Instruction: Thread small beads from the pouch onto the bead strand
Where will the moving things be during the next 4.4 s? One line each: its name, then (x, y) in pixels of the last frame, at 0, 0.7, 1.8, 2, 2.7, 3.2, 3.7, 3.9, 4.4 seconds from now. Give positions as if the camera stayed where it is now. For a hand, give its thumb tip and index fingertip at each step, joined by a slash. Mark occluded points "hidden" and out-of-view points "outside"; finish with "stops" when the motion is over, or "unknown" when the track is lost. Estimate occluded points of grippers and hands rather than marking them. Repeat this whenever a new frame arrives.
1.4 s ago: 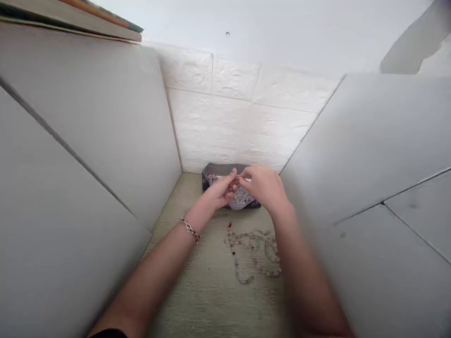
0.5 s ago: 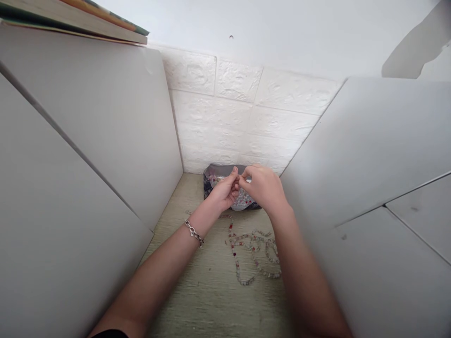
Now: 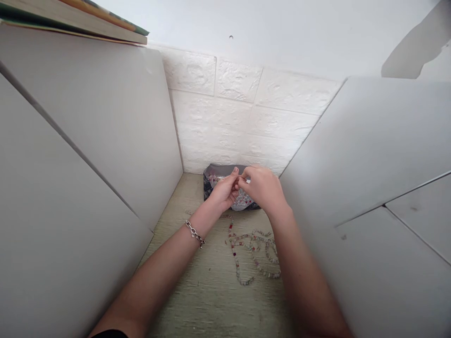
left hand: (239, 168)/(240, 179) (239, 168)/(240, 179) (237, 168)/(240, 179) (238, 168)/(240, 179) (239, 170)/(240, 179) (238, 172)/(239, 177) (237, 189)/(241, 173) stops

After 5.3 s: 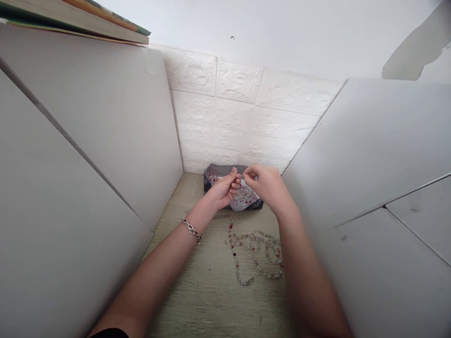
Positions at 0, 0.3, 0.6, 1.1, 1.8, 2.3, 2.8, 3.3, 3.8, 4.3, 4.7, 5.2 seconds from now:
left hand: (237, 168)/(239, 177) (236, 168)/(238, 178) (237, 168)/(239, 178) (239, 173)/(239, 178) (240, 178)/(245, 173) (241, 178)/(245, 175) (241, 177)/(244, 174) (242, 177)/(245, 177) (242, 173)/(241, 182) (231, 177)/(233, 176) (233, 184)/(229, 175) (235, 181)/(236, 176)
right hand: (247, 177)/(244, 180) (247, 178)/(244, 181) (247, 178)/(244, 181) (249, 176)/(244, 180) (252, 176)/(250, 180) (250, 175)/(248, 179) (251, 176)/(249, 180) (248, 177)/(243, 181) (247, 179)/(246, 184) (248, 179)/(247, 177) (248, 172)/(251, 175) (249, 170)/(244, 168)

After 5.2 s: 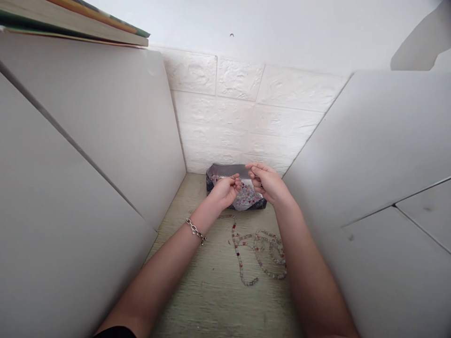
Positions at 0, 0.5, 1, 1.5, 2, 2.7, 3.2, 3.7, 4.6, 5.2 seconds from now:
left hand: (238, 181)/(238, 175) (241, 175)/(248, 175) (248, 176)/(249, 178) (243, 172)/(247, 172) (241, 175)/(242, 177) (243, 176)/(243, 177) (245, 177)/(246, 177) (246, 179)/(246, 178) (246, 179)/(246, 175) (256, 172)/(261, 168)
right hand: (251, 169)/(247, 167) (256, 173)/(257, 180) (248, 175)/(251, 185) (250, 171)/(246, 175) (251, 177)/(243, 178) (249, 179)/(247, 185) (250, 180)/(249, 187) (249, 180)/(246, 187) (252, 184)/(252, 193) (271, 167)/(267, 176)

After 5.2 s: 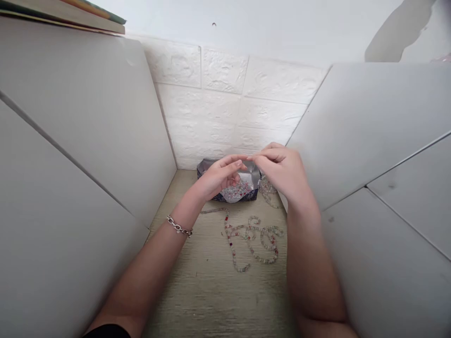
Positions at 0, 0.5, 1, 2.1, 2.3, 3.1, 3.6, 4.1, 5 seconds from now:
multicolored bead strand on thin thread: (252, 238) (254, 242) (257, 248) (259, 234) (257, 235) (253, 233) stops
left hand: (244, 164)/(248, 160) (240, 162)/(245, 161) (206, 139)/(212, 138) (254, 182)/(250, 186) (250, 173)/(246, 178) (228, 166)/(232, 161) (232, 168)/(235, 161) (230, 168)/(233, 164) (232, 170)/(237, 166)

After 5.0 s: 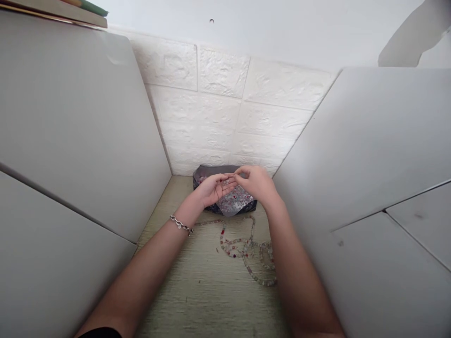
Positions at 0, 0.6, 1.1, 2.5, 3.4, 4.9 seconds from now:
left hand: (229, 179)/(236, 175) (229, 180)/(234, 177) (229, 176)/(233, 176) (225, 185)/(222, 192) (225, 184)/(223, 191) (227, 184)/(224, 188)
right hand: (238, 177)/(233, 177) (239, 178)/(236, 179) (240, 178)/(236, 178) (233, 186)/(230, 189) (232, 185)/(231, 189) (233, 183)/(228, 186)

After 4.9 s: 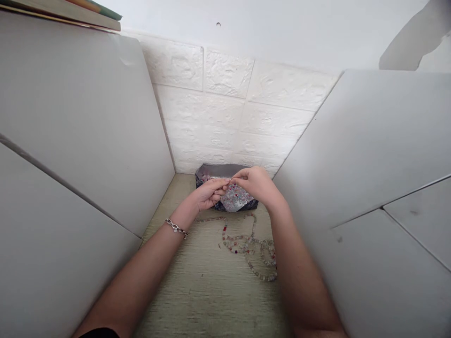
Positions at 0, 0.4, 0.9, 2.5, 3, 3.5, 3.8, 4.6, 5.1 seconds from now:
left hand: (230, 182)/(227, 185) (231, 183)/(227, 186) (233, 182)/(227, 187) (227, 180)/(223, 180) (235, 191)/(230, 191) (234, 184)/(230, 185) (232, 182)/(231, 182) (232, 184)/(236, 183) (231, 180)/(234, 183)

